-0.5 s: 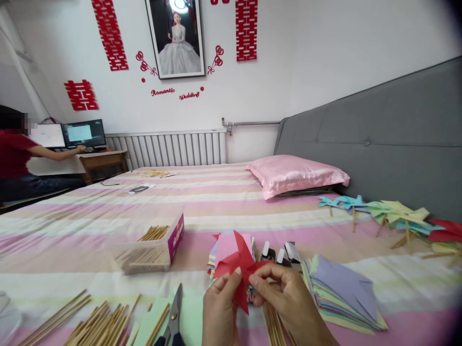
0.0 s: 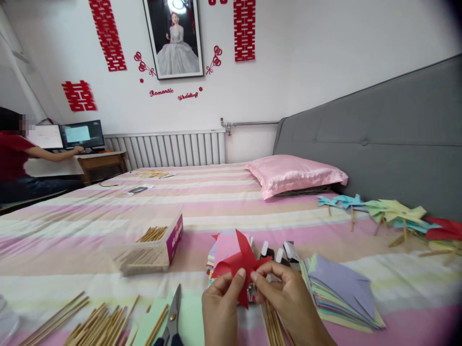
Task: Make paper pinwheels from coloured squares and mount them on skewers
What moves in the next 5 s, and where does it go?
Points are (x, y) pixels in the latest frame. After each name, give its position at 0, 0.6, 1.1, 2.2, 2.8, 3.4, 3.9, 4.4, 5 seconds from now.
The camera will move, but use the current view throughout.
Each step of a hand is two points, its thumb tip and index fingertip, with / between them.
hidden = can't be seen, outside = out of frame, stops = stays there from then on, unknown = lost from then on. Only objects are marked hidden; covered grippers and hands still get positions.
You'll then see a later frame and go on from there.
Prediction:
red paper pinwheel: (242, 267) (235, 266) (237, 269) (257, 276) (253, 274) (254, 272) stops
left hand: (246, 271)/(248, 278) (239, 268)/(238, 270) (238, 271)/(237, 272) (258, 277)/(255, 293) (254, 276)/(253, 287) (257, 275)/(259, 286) (258, 275)/(259, 287) stops
right hand: (250, 272)/(256, 283) (259, 263)/(258, 268) (290, 265)/(285, 268) (288, 273)/(283, 275) (280, 264)/(279, 265) (260, 281)/(258, 288) (259, 278)/(261, 288) stops

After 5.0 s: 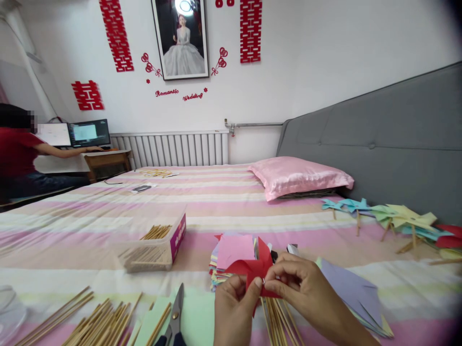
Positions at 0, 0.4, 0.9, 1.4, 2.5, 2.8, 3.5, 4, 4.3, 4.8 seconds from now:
red paper pinwheel: (259, 271) (259, 272) (261, 272) (264, 273) (271, 278) (284, 260) (298, 243) (298, 245) (296, 245) (361, 248)
left hand: (264, 276)/(264, 291) (265, 278)/(265, 292) (264, 276)/(267, 284) (265, 277)/(266, 289) (272, 282)/(272, 289) (256, 269)/(264, 274) outside/(317, 344) (307, 341)/(307, 339) outside (306, 308)/(314, 312)
right hand: (265, 279)/(266, 290) (266, 277)/(269, 288) (266, 274)/(265, 239) (264, 275)/(254, 267) (267, 285)/(261, 277) (282, 258)/(275, 253) (299, 242)/(292, 238) (298, 243)/(291, 239) (297, 243)/(290, 238) (358, 242)/(350, 244)

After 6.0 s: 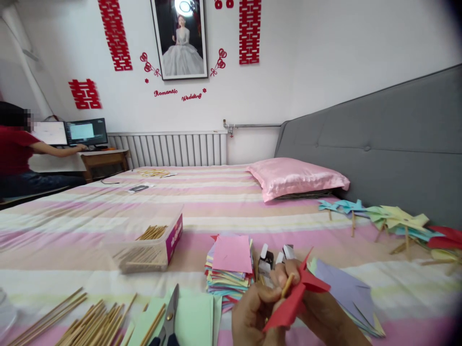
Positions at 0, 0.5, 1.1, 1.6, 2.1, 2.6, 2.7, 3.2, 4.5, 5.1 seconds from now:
red paper pinwheel: (299, 289) (297, 299) (267, 300) (258, 294) (260, 293) (260, 294) (259, 293) (260, 292) (261, 293) (264, 291)
wooden skewer: (282, 286) (284, 288) (236, 267) (247, 281) (249, 281) (250, 281) (250, 280) (250, 279) (252, 280) (256, 283)
right hand: (299, 286)/(298, 285) (299, 288)/(295, 288) (271, 291)/(267, 295) (266, 289)/(256, 288) (266, 289)/(259, 287) (266, 288)/(259, 286) (266, 289)/(260, 287) (266, 287)/(259, 286) (267, 282)/(262, 283) (267, 278)/(269, 277)

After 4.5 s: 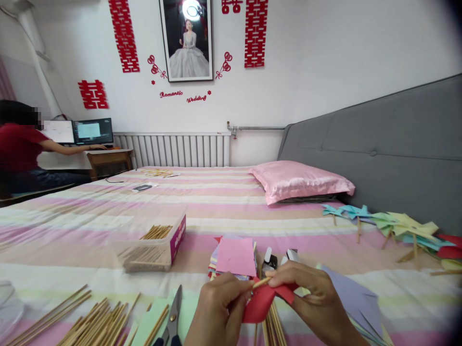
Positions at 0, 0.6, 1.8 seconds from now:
wooden skewer: (258, 284) (262, 287) outside
left hand: (246, 293)/(264, 289) (254, 295)/(271, 301) outside
right hand: (273, 286)/(269, 287) (273, 282)/(275, 281) outside

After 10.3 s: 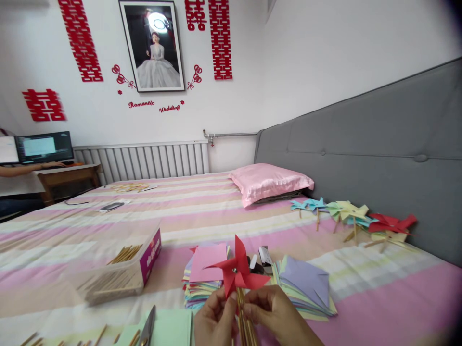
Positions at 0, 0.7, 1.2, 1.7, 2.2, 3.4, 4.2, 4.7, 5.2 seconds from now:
red paper pinwheel: (236, 270) (235, 265) (233, 267) (232, 271) (231, 270) (224, 282) (221, 289) (222, 286) (225, 283)
wooden skewer: (243, 309) (247, 305) (249, 312) (253, 312) (256, 312) (239, 313) (233, 320) (235, 318) (240, 316)
metal thumbtack: (235, 270) (235, 264) (232, 266) (231, 270) (230, 269) (223, 282) (222, 285) (221, 286) (225, 283)
left hand: (241, 291)/(238, 298) (239, 290)/(233, 298) (239, 292)/(236, 307) (247, 297)/(243, 311) (213, 285)/(202, 283) (226, 287)/(224, 287) (222, 291)/(219, 293) (225, 289)/(222, 289) (182, 297)/(191, 337)
right hand: (242, 309)/(241, 318) (244, 301)/(242, 306) (242, 302)/(239, 307) (240, 305)/(237, 312) (244, 302)/(243, 310) (241, 316)/(238, 320) (235, 334)/(235, 337) (236, 329)/(236, 338) (238, 318)/(239, 330)

